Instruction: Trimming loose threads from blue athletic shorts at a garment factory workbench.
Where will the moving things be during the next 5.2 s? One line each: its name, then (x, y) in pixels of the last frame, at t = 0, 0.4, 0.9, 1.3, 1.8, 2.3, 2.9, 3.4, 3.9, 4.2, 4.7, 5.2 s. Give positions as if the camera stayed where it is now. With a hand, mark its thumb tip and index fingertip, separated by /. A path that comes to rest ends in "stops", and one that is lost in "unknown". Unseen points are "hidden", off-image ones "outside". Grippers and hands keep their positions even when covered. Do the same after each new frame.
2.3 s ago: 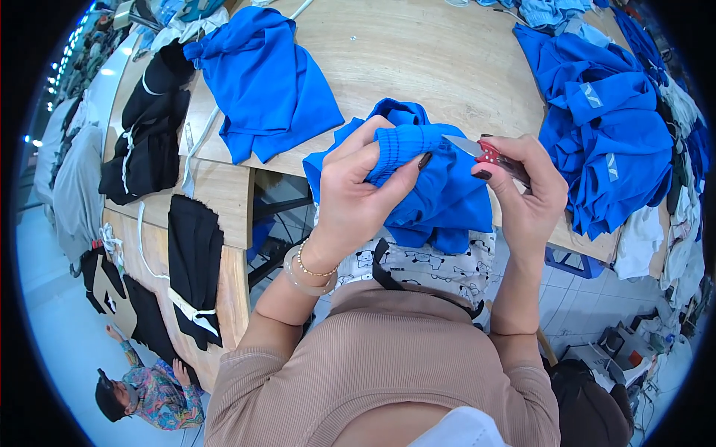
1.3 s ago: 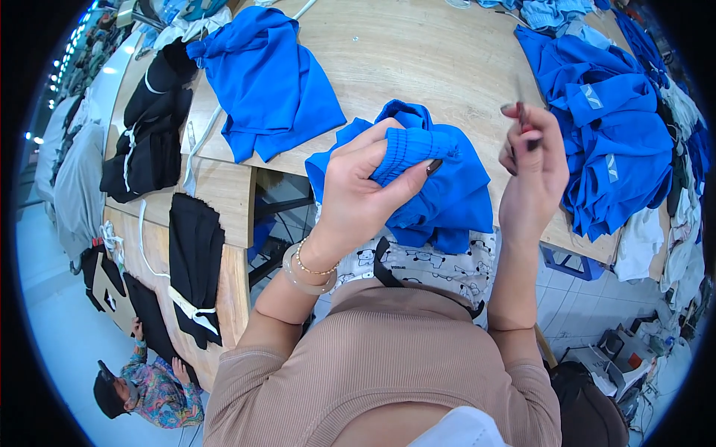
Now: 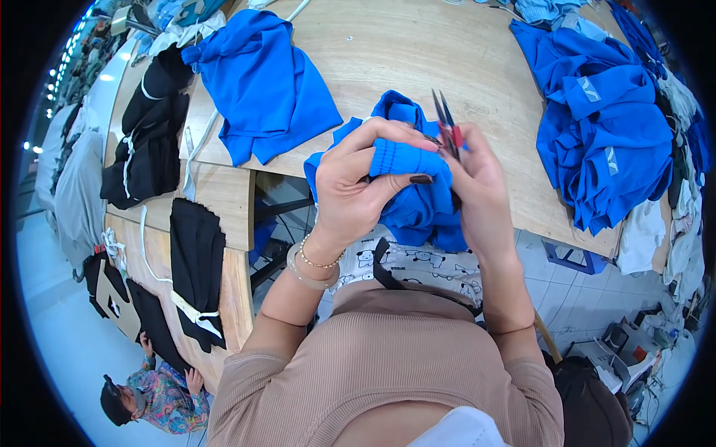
red and black thread snips: (450, 134) (480, 186) (478, 181) (475, 179) (480, 174) (485, 174) (478, 176) (475, 177) (459, 171) (458, 168) (484, 148) (480, 170)
left hand: (426, 177)/(431, 160) (416, 167)/(428, 154) (414, 169)/(427, 157) (416, 170)/(426, 156) (415, 169)/(423, 154) (419, 170)/(427, 158) (414, 171)/(416, 155) (414, 170)/(421, 155) (412, 168)/(416, 151) (407, 163)/(412, 148) (425, 175)/(431, 160) (416, 165)/(425, 147)
right hand: (443, 147)/(438, 136) (481, 193)/(482, 174) (481, 187)/(480, 171) (474, 183)/(473, 170) (478, 181)/(478, 168) (487, 180)/(488, 164) (477, 183)/(478, 164) (474, 183)/(476, 164) (458, 178)/(456, 161) (457, 174)/(456, 158) (492, 157)/(484, 139) (478, 177)/(482, 160)

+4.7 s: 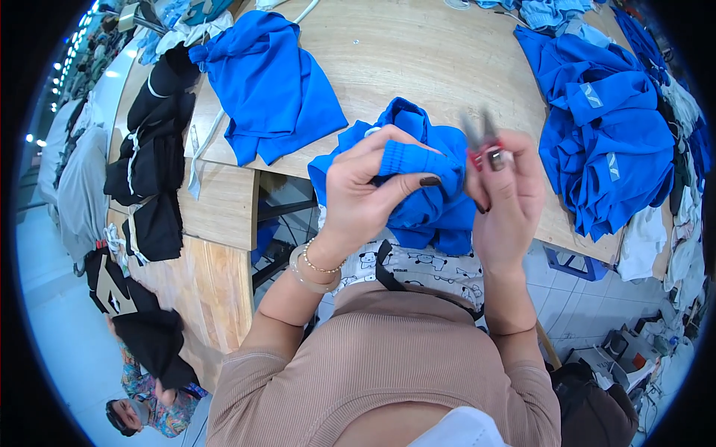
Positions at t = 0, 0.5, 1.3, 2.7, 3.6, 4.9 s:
red and black thread snips: (486, 151) (481, 173) (480, 172) (473, 160) (469, 160) (484, 160)
left hand: (428, 177)/(434, 162) (420, 167)/(428, 150) (417, 167)/(426, 150) (416, 160)/(417, 147) (419, 162)/(418, 148) (421, 165)/(423, 151)
right hand: (493, 160)/(486, 142) (479, 179)/(484, 163) (478, 177)/(481, 163) (473, 165)/(477, 150) (461, 166)/(464, 150) (478, 169)/(484, 154)

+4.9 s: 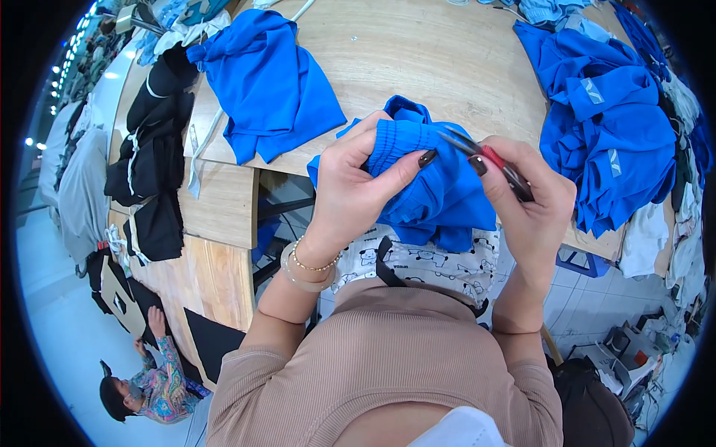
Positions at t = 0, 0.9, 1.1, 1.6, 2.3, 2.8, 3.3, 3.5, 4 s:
red and black thread snips: (484, 156) (481, 163) (478, 161) (472, 157) (480, 157) (475, 148) (472, 150) (553, 143) (580, 102)
right hand: (479, 166)/(485, 150) (478, 169)/(481, 154) (476, 168)/(480, 154) (467, 165)/(470, 149) (475, 164)/(479, 147) (476, 161)/(477, 142) (496, 139)/(467, 169) (561, 145)/(522, 135) (537, 92)/(527, 89)

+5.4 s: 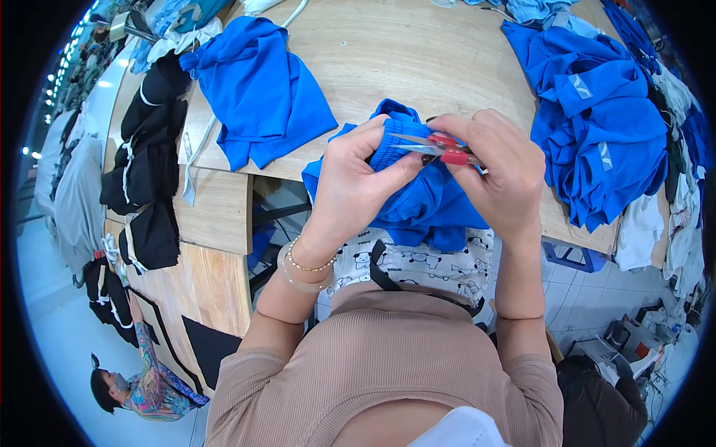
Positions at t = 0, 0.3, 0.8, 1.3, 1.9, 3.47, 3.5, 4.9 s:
red and black thread snips: (443, 149) (443, 137) (480, 119) (476, 125) (474, 163) (472, 166) (472, 166) (554, 188)
left hand: (418, 162)/(424, 144) (420, 162)/(424, 148) (421, 167)/(423, 147) (411, 159)/(417, 142) (392, 159)/(409, 146) (411, 169)/(410, 155) (411, 168)/(410, 154) (411, 95)/(411, 98)
right hand: (451, 153)/(446, 127) (454, 134)/(453, 114) (449, 136)/(446, 121) (457, 141)/(448, 124) (468, 173)/(469, 157) (462, 174)/(468, 164) (462, 174)/(468, 163) (547, 194)/(556, 185)

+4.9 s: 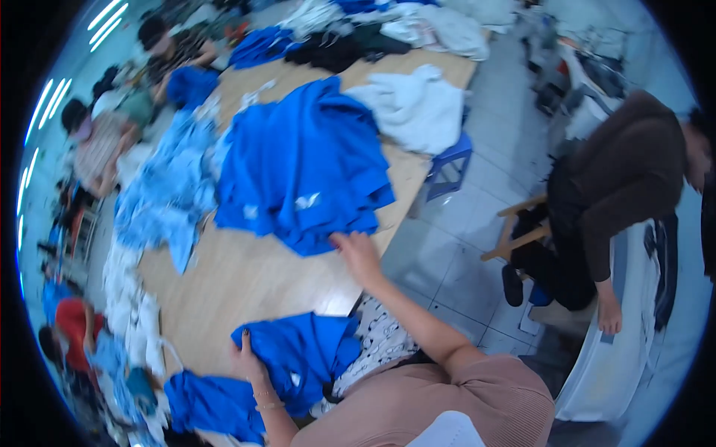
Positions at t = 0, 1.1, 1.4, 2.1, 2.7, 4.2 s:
blue athletic shorts: (300, 355) (297, 346) (296, 348) (302, 349) (301, 349) (284, 367)
red and black thread snips: (338, 241) (327, 248) (326, 249) (333, 251) (335, 252) (304, 351)
left hand: (245, 334)/(248, 333) (246, 318)/(248, 318) (243, 326)/(245, 325) (246, 325)/(247, 324) (249, 329)/(250, 328) (291, 369)/(287, 364)
right hand: (341, 250)/(335, 238) (334, 251)/(339, 245) (333, 247)/(338, 246) (348, 236)/(352, 239) (344, 249)/(346, 247) (304, 361)/(298, 345)

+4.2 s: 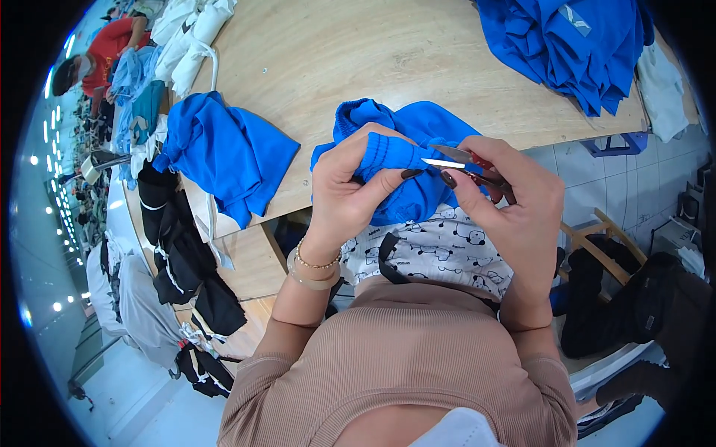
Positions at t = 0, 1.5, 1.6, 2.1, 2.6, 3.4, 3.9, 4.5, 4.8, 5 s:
red and black thread snips: (470, 165) (487, 148) (486, 161) (474, 163) (475, 160) (463, 160) (484, 153) (483, 123) (481, 162) (477, 161)
left hand: (412, 172)/(411, 160) (419, 182)/(420, 165) (416, 180)/(414, 164) (411, 173)/(407, 159) (411, 170)/(408, 157) (416, 170)/(408, 157) (412, 164)/(410, 147) (426, 178)/(422, 161) (418, 171)/(418, 158) (416, 170)/(415, 157)
right hand: (454, 179)/(469, 150) (469, 164)/(470, 145) (462, 171)/(474, 147) (454, 176)/(472, 149) (455, 173)/(473, 147) (439, 172)/(454, 151) (462, 165)/(479, 137) (457, 133)/(465, 130) (465, 169)/(481, 146) (462, 171)/(477, 148)

